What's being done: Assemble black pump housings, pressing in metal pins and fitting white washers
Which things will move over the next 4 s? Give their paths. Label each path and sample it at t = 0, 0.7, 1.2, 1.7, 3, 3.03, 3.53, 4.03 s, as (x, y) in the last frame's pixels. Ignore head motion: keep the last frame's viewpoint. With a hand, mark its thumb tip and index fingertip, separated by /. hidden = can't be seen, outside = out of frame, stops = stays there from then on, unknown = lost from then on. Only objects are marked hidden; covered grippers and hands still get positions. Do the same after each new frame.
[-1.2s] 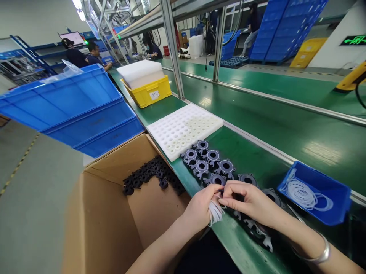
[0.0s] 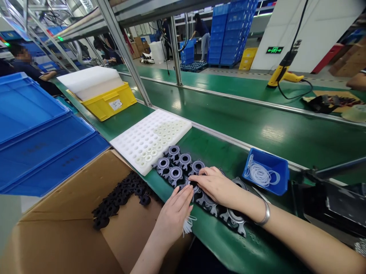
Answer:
bunch of white rubber rings: (188, 224) (196, 218) (210, 218) (204, 211) (215, 205) (215, 204) (214, 217) (183, 222)
thin white rubber ring: hidden hidden (211, 202) (217, 183) (217, 176) stops
left hand: (188, 205)/(196, 192) (196, 199)/(202, 190) (212, 203)/(216, 191) (205, 199)/(212, 181) (216, 188)/(222, 182) (215, 188)/(222, 182) (215, 203)/(219, 192) (189, 206)/(197, 194)
right hand: (202, 185)/(190, 179) (208, 215)/(212, 215) (217, 209)/(223, 210) (227, 177)/(233, 183) (236, 197)/(227, 184) (234, 200)/(226, 186) (221, 209)/(226, 211) (215, 191)/(219, 194)

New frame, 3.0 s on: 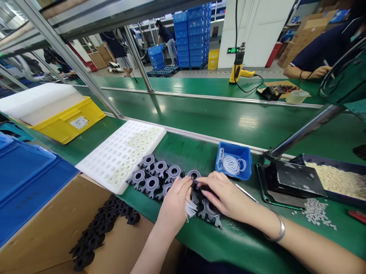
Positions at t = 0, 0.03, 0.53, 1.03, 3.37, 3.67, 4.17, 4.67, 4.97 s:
bunch of white rubber rings: (190, 208) (189, 207) (188, 220) (158, 235) outside outside (194, 245) (209, 226) (210, 227)
thin white rubber ring: hidden hidden hidden hidden hidden outside (212, 182) stops
left hand: (189, 190)/(195, 182) (188, 191)/(194, 183) (189, 206)/(192, 194) (164, 216)/(170, 202) outside/(204, 253) (217, 272)/(221, 258) (192, 215)/(198, 200) (209, 201)/(214, 190) (211, 202)/(218, 192)
right hand: (206, 195)/(197, 184) (203, 199)/(196, 186) (189, 212)/(196, 212) (189, 193)/(194, 195) outside outside (220, 183)/(222, 188) (219, 179)/(221, 182) (222, 181)/(211, 173)

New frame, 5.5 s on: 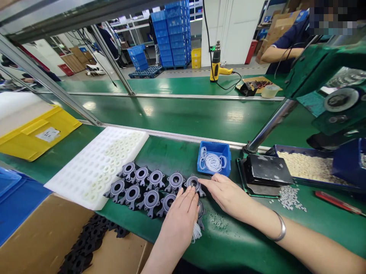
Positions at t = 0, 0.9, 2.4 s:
bunch of white rubber rings: (197, 231) (180, 251) (197, 267)
left hand: (196, 205)/(200, 195) (181, 223)/(186, 205) (193, 234)/(202, 220)
right hand: (212, 191)/(199, 182) (196, 208)/(202, 213) (219, 234)/(203, 221)

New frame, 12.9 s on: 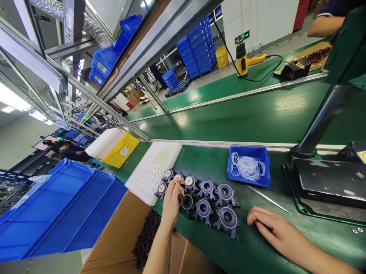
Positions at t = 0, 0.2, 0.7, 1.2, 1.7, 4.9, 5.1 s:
white-capped cylindrical rotor: (181, 188) (185, 199) stops
white-capped cylindrical rotor: hidden hidden hidden hidden (153, 172) (207, 185) (207, 185)
white-capped cylindrical rotor: hidden hidden hidden hidden (149, 184) (203, 207) (203, 207)
white-capped cylindrical rotor: hidden hidden hidden hidden hidden (160, 171) (173, 174)
white-capped cylindrical rotor: hidden hidden hidden hidden hidden (156, 178) (168, 183)
left hand: (181, 184)/(183, 181) (185, 195)/(185, 189) (155, 173)/(154, 174) (156, 176)/(153, 175) (147, 171)/(149, 175) (154, 168)/(156, 170) (166, 170)/(170, 171)

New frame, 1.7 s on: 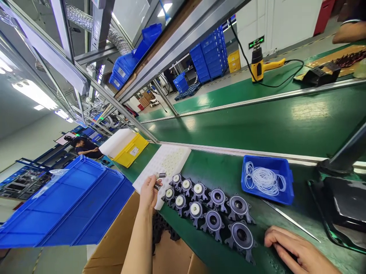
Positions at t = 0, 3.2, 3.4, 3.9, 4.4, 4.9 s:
white-capped cylindrical rotor: (162, 175) (218, 195) stops
white-capped cylindrical rotor: (157, 186) (213, 218) stops
white-capped cylindrical rotor: hidden (170, 175) (183, 180) (237, 196) (242, 204) (242, 204)
white-capped cylindrical rotor: hidden (166, 182) (178, 188) (226, 201) (225, 207) (248, 236)
left hand: (157, 174)/(158, 178) (164, 172)/(166, 173) (176, 175)/(180, 176) (239, 197)/(234, 199) (237, 206)/(234, 202) (227, 222)/(228, 216)
right hand: (273, 246)/(269, 250) (273, 246)/(268, 250) (273, 245)/(269, 251) (281, 246)/(269, 249) stops

